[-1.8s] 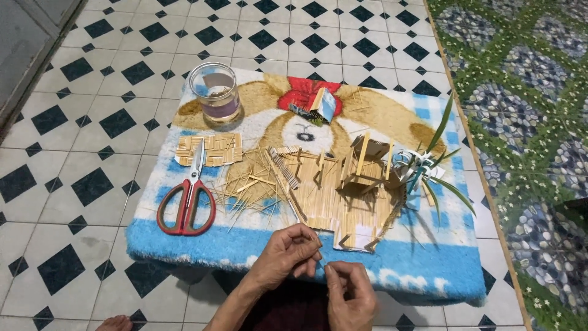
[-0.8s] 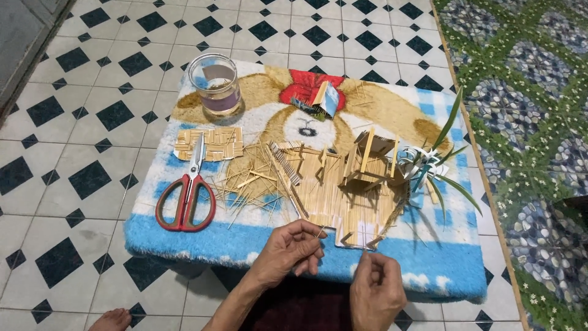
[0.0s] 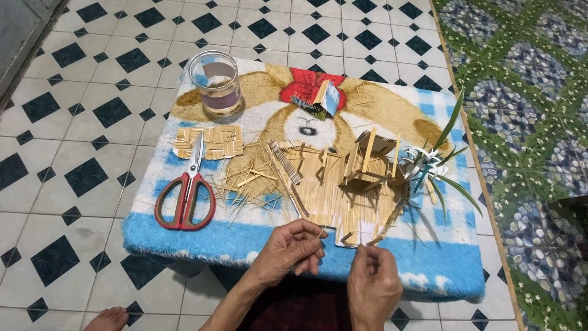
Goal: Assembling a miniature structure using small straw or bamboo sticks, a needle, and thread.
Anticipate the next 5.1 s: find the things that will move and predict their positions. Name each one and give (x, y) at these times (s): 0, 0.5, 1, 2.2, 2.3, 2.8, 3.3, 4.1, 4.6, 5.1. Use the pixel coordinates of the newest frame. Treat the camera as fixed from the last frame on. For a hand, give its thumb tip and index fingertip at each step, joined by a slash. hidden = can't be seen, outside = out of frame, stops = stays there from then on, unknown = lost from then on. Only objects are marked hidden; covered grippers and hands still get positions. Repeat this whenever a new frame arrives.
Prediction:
thin bamboo stick: (321, 233) (321, 231) (325, 244) (332, 265) (338, 262) (364, 248) (361, 236) stops
left hand: (318, 243)/(325, 237) (319, 243)/(324, 236) (322, 248)/(328, 244) (326, 256)/(331, 253) (324, 253)/(330, 248) stops
right hand: (361, 253)/(365, 257) (360, 253)/(365, 255) (358, 262)/(362, 262) (344, 284)/(343, 283) (352, 288)/(351, 288) (368, 266)/(372, 270) (364, 254)/(366, 256) stops

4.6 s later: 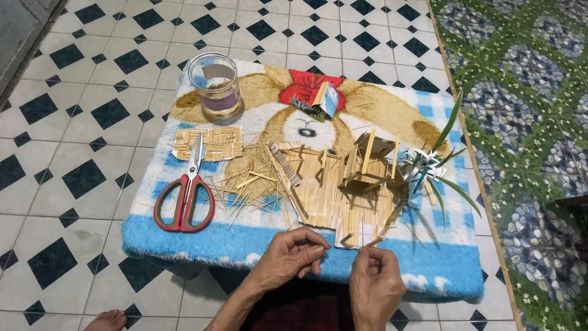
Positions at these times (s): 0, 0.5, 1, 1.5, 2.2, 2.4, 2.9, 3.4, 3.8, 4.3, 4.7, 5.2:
thin bamboo stick: (361, 236) (360, 235) (359, 239) (335, 276) (383, 222) (372, 219) (365, 222) stops
right hand: (365, 255)/(366, 259) (363, 255)/(364, 259) (364, 258)/(367, 258) (334, 294)/(349, 272) (399, 230)/(397, 222) (386, 221)/(385, 211) (376, 221)/(374, 214) stops

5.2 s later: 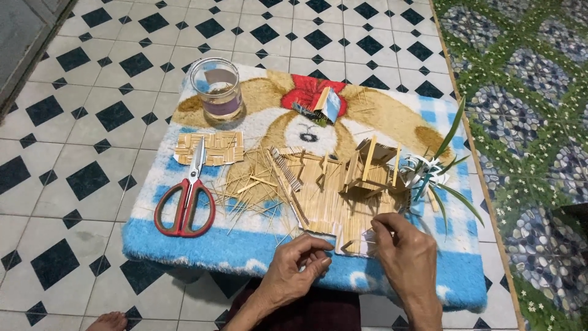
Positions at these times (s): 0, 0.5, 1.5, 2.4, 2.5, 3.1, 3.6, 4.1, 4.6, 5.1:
thin bamboo stick: (368, 230) (368, 231) (369, 233) (376, 290) (375, 290) (358, 269) (361, 271) stops
right hand: (379, 228)/(378, 221) (379, 230)/(377, 223) (382, 231)/(381, 226) (385, 301)/(387, 299) (385, 305)/(383, 305) (365, 289)/(368, 289) stops

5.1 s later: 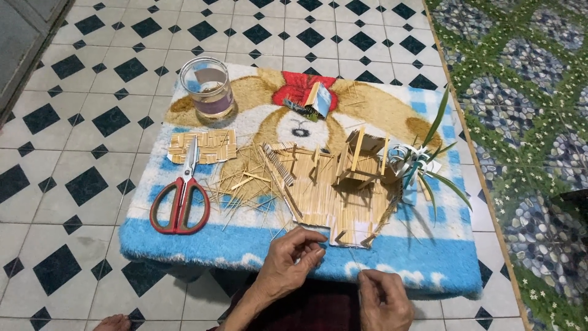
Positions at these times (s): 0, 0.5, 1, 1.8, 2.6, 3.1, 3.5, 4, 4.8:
thin bamboo stick: (356, 261) (366, 242) (378, 220) (363, 215) stops
right hand: (361, 281)/(365, 279) (397, 281)/(400, 278) (393, 232)/(387, 222) (387, 225)/(376, 212) stops

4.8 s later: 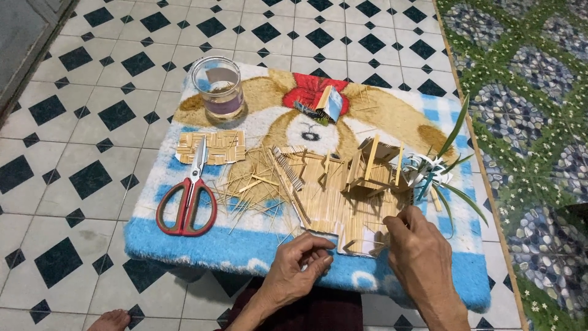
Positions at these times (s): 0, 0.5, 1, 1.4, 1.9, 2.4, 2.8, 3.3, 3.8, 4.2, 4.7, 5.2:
thin bamboo stick: (377, 225) (386, 238) (381, 252) (377, 262) (371, 251) (368, 249) (367, 248) (367, 249) (360, 263) (354, 275) (349, 265) (349, 263)
right hand: (399, 237)/(390, 224) (400, 250)/(396, 235) (392, 292)/(394, 297) (378, 274)/(381, 283) (374, 267)/(375, 280) (373, 266)/(375, 277) (372, 265)/(373, 273) (371, 264)/(373, 274) (378, 275)/(379, 286) (368, 292)/(365, 292) (366, 280)/(364, 277) (366, 278)/(362, 273)

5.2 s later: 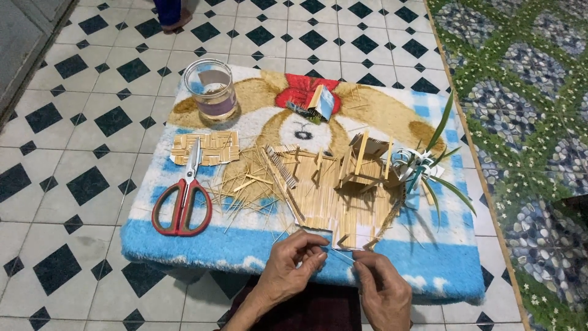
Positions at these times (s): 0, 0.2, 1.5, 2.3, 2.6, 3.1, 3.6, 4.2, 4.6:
thin bamboo stick: (343, 255) (343, 257) hidden hidden hidden hidden hidden (295, 239) hidden
left hand: (324, 258)/(328, 246) (324, 261)/(328, 249) (358, 309)/(398, 303) (189, 164)/(197, 159) unknown
right hand: (359, 269)/(356, 265) (360, 272)/(357, 268) (341, 296)/(333, 261) (285, 313)/(276, 307) (289, 311)/(280, 306) (298, 301)/(297, 285) (299, 286)/(300, 287) (299, 252)/(300, 248) (292, 239)/(296, 232)

